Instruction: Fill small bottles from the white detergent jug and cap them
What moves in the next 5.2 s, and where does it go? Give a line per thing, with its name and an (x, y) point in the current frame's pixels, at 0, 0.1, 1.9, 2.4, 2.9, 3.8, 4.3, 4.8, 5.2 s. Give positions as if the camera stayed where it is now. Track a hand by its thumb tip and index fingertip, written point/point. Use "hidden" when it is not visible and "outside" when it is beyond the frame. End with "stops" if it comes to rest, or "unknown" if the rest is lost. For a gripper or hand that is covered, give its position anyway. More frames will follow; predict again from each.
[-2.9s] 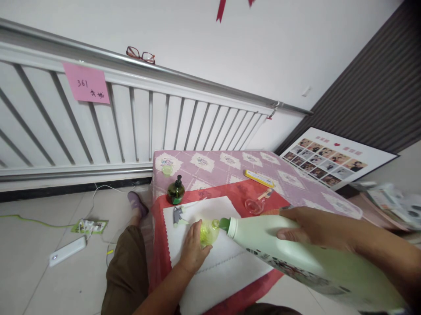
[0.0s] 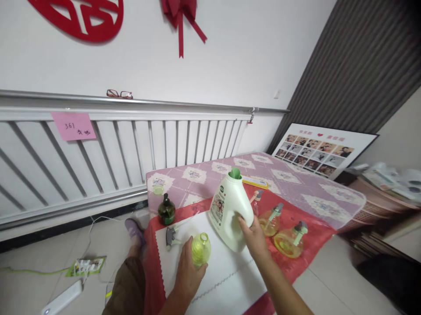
gray spray head with tube: (170, 236) (170, 236) (170, 236) (170, 236) (170, 236) (170, 236) (170, 231) (167, 227) (154, 217)
left hand: (200, 264)/(191, 238) (200, 264)/(190, 238) (199, 260)/(189, 237) (200, 260)/(189, 235) (201, 261)/(191, 236) (180, 241)/(175, 229) (175, 233)/(169, 232) (168, 230)/(166, 230) (157, 221)/(154, 214)

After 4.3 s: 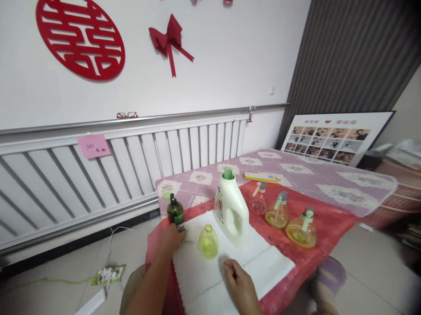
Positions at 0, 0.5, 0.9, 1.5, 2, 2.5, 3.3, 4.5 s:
gray spray head with tube: (180, 230) (176, 226) (161, 210) (185, 204) (191, 200) (203, 210) (207, 220) (207, 221)
left hand: (184, 231)/(179, 231) (178, 228)/(176, 228) (163, 211)/(161, 207) (186, 207)/(186, 206) (191, 205)/(191, 205) (199, 214)/(200, 216) (206, 223)/(206, 216) (211, 243)/(206, 226)
right hand: (225, 264)/(224, 271) (225, 265)/(223, 270) (225, 264)/(224, 270) (225, 265)/(224, 272) (226, 266)/(224, 272) (226, 265)/(224, 271) (225, 265)/(224, 271) (206, 229)/(206, 227)

